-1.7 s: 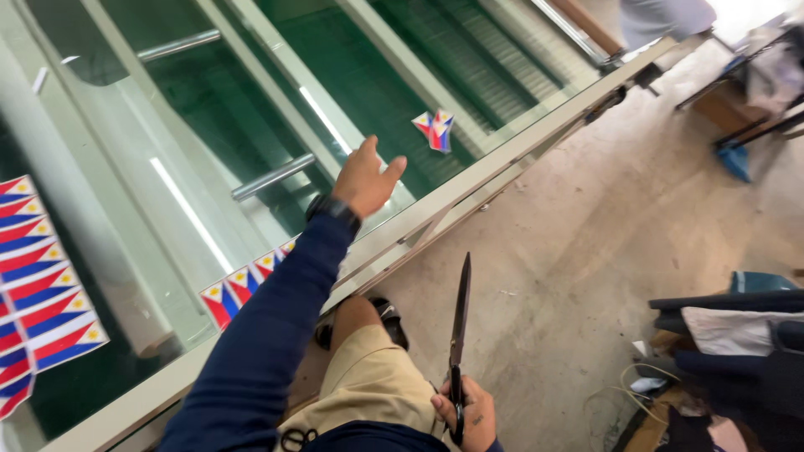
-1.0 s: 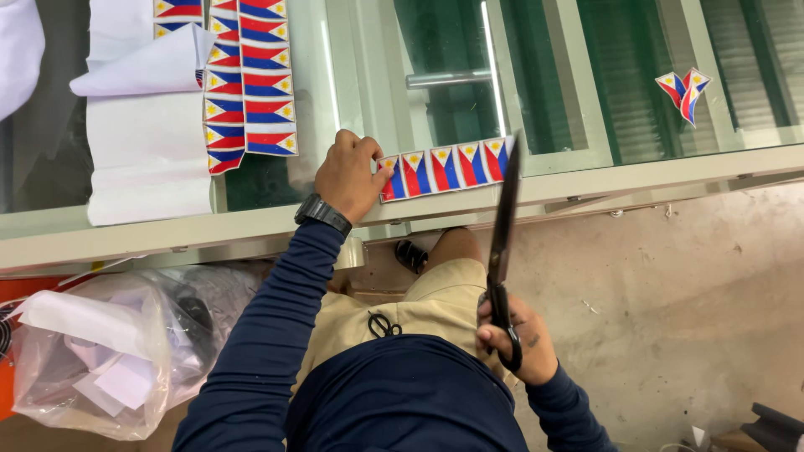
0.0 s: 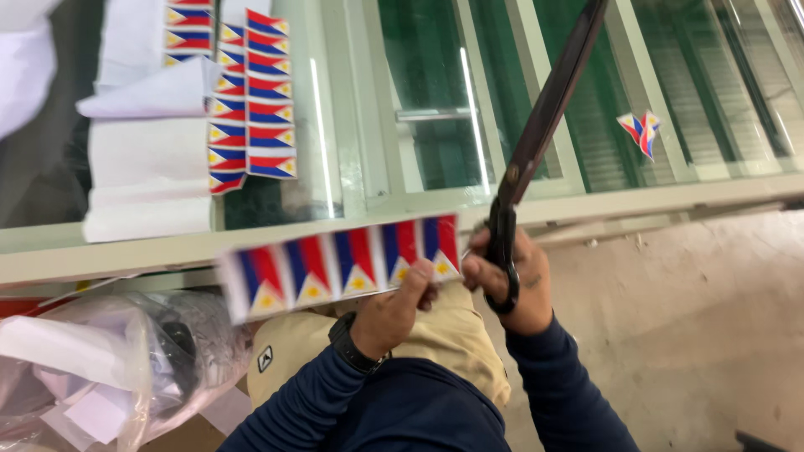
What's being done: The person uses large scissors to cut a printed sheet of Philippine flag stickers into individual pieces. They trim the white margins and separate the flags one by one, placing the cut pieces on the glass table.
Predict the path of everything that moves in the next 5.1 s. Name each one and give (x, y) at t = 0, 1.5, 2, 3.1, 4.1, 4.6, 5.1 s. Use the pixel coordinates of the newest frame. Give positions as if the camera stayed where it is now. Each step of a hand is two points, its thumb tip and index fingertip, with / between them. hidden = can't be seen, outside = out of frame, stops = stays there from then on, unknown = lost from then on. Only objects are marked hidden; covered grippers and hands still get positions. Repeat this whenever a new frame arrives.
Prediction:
large black scissors: (515, 176) (451, 269) (454, 269) (458, 267) (453, 250) (459, 248) (460, 248)
short strip of Philippine flag stickers: (345, 264) (291, 240) (292, 238) (291, 224) (301, 220) (308, 223) (312, 224)
left hand: (423, 264)/(437, 279) (412, 217)/(423, 202) (418, 222)/(427, 205) (411, 203)/(415, 190) (410, 218)/(416, 200) (418, 222)/(425, 209) (419, 223)/(426, 212)
right hand: (473, 270)/(481, 254) (466, 369)/(443, 323) (466, 366)/(450, 327) (463, 363)/(462, 333) (464, 355)/(449, 307) (463, 352)/(456, 311) (460, 351)/(459, 313)

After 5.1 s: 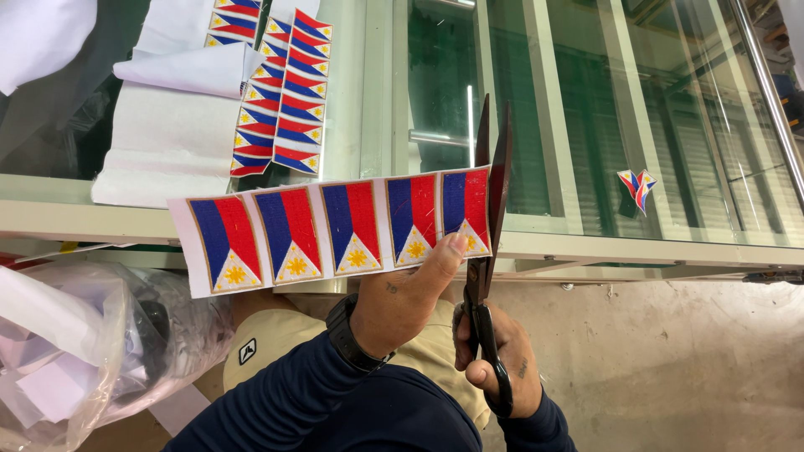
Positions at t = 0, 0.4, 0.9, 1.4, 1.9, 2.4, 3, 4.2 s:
large black scissors: (480, 274) (482, 275) (633, 198) (562, 174) (472, 288) (474, 307) stops
short strip of Philippine flag stickers: (345, 229) (347, 232) (367, 202) (424, 173) (385, 113) (419, 125) (447, 120) (450, 127)
left hand: (457, 244)/(463, 234) (461, 250)/(466, 240) (451, 278)/(460, 269) (442, 266)/(449, 260) (437, 224)/(437, 212) (453, 220)/(454, 212) (454, 222)/(456, 216) (454, 225)/(456, 218)
right hand: (475, 373)/(466, 337) (476, 378)/(471, 344) (517, 291)/(539, 257) (472, 254)/(492, 237) (484, 391)/(456, 343) (484, 401)/(458, 352) (483, 402)/(459, 354) (480, 400)/(465, 363)

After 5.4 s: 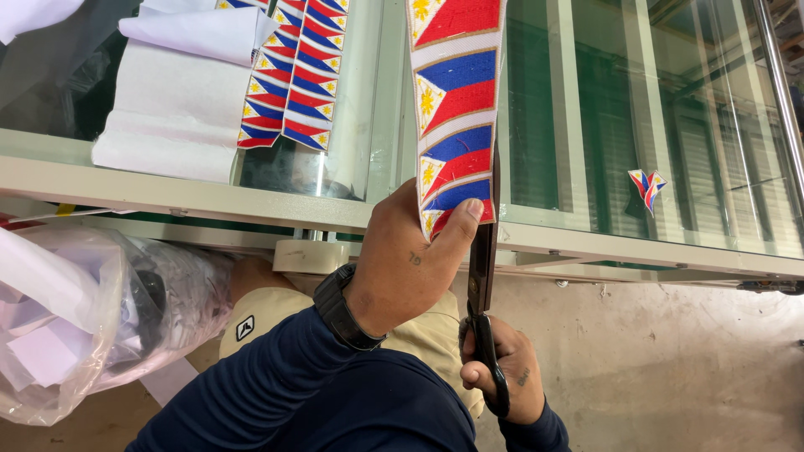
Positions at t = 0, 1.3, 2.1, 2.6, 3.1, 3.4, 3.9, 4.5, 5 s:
large black scissors: (480, 286) (561, 145) (439, 294) (439, 289) (439, 285) (440, 286) stops
short strip of Philippine flag stickers: (456, 98) (481, 164) (455, 183) (455, 191) (458, 190) (460, 191) (463, 189) (468, 187) (455, 187)
left hand: (474, 204)/(474, 195) (412, 238)/(418, 236) (398, 220)/(402, 223) (403, 220)/(407, 225) (407, 221)/(408, 224) (408, 221)/(409, 224) (409, 219)/(414, 219) (414, 216)/(417, 222) (415, 217)/(418, 224)
right hand: (468, 372)/(470, 353) (472, 200)/(483, 188) (467, 357)/(447, 341) (467, 345)/(447, 337) (467, 346)/(446, 337) (469, 346)/(447, 338) (467, 347)/(450, 341) (465, 349)/(457, 344) (463, 353)/(459, 348)

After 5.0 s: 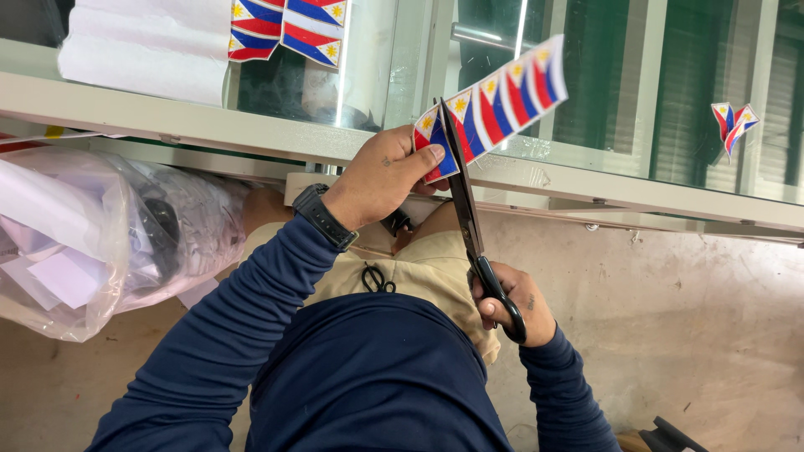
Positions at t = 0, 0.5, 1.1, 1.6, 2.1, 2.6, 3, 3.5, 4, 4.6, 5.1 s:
large black scissors: (470, 231) (450, 231) (432, 228) (432, 226) (429, 223) (469, 197) (510, 104) (553, 120) (482, 243) stops
short strip of Philippine flag stickers: (492, 110) (464, 142) (444, 148) (438, 150) (433, 149) (461, 104) stops
single Philippine flag sticker: hidden hidden hidden hidden hidden (384, 166) (428, 225) (419, 212) (414, 142) (429, 137) (437, 134)
left hand: (440, 148)/(443, 157) (414, 152)/(425, 166) (398, 161)/(410, 173) (398, 159)/(411, 173) (396, 158)/(411, 173) (391, 164)/(392, 169) (424, 235)/(435, 204) (435, 228)/(442, 201) (441, 122)/(445, 126) (456, 115)/(453, 118) (464, 112)/(462, 114)
right hand: (483, 306)/(479, 296) (486, 293)/(456, 284) (458, 282)/(444, 282) (456, 283)/(446, 283) (454, 281)/(450, 284) (489, 278)/(465, 258) (457, 216)/(472, 190) (458, 209)/(473, 191) (508, 349)/(459, 296) (488, 351)/(456, 298) (484, 348)/(456, 299)

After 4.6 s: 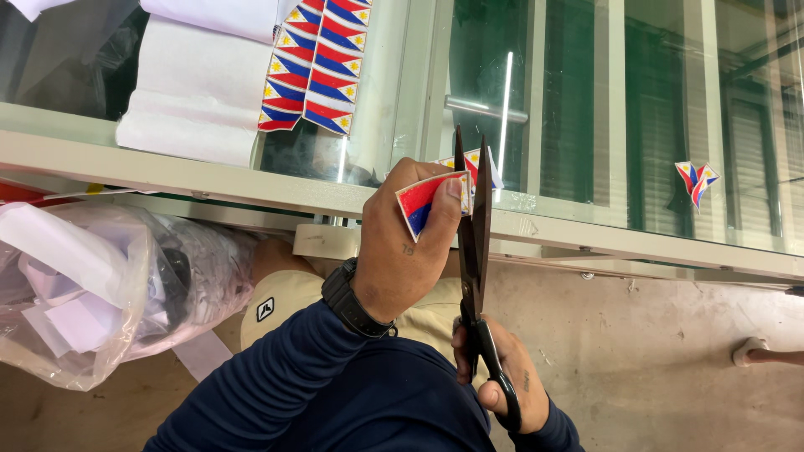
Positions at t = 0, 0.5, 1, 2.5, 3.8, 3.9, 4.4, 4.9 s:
large black scissors: (474, 289) (474, 289) (478, 286) (569, 212) hidden hidden hidden hidden
single Philippine flag sticker: (432, 201) (439, 199) (442, 199) (504, 243) hidden hidden hidden hidden
left hand: (454, 184)/(451, 186) (461, 182)/(459, 183) (466, 183)/(462, 184) (423, 247)/(433, 251) (367, 139)/(352, 125) (365, 136)/(349, 123) (340, 89)/(322, 93) (336, 98)/(319, 97)
right hand: (489, 392)/(457, 344) (485, 389)/(458, 345) (482, 389)/(464, 353) (522, 252)/(532, 246) (407, 118)/(434, 106) (372, 113)/(395, 95) (301, 140)/(310, 112) (294, 157)/(317, 121)

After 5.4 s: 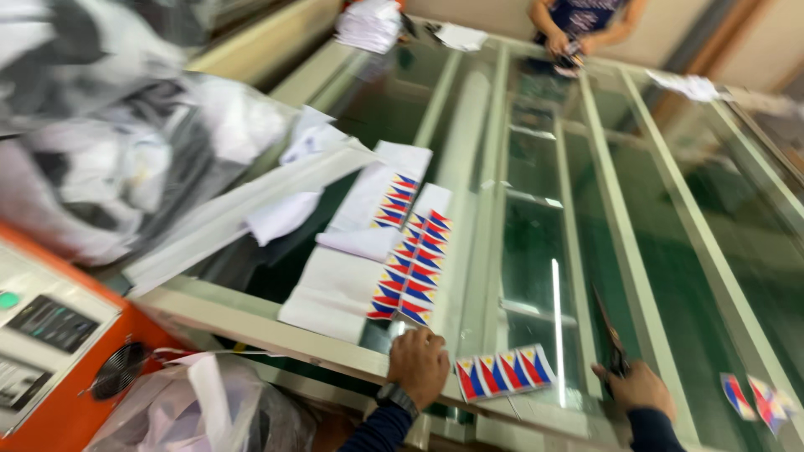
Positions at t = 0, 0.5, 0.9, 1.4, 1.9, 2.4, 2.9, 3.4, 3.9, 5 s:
large black scissors: (613, 339) (621, 353) (645, 383) outside (599, 388) (603, 393) outside outside outside outside
short strip of Philippine flag stickers: (504, 373) (505, 390) (498, 376) (464, 393) (510, 355) (528, 350) (545, 342) (554, 381) (579, 396) (586, 396)
left hand: (447, 353)/(443, 343) (471, 400)/(449, 360) (462, 387)/(451, 380) (508, 448)/(510, 446) (510, 399)/(515, 403) (510, 410)/(515, 406) (502, 392)/(501, 398) (519, 417)/(520, 414) (530, 422)/(527, 421) (536, 423)/(531, 424)
right hand: (590, 362)/(629, 376) (595, 381)/(632, 398) (639, 419)/(628, 427) outside (538, 412)/(553, 413) (531, 399)/(546, 406) outside outside outside outside

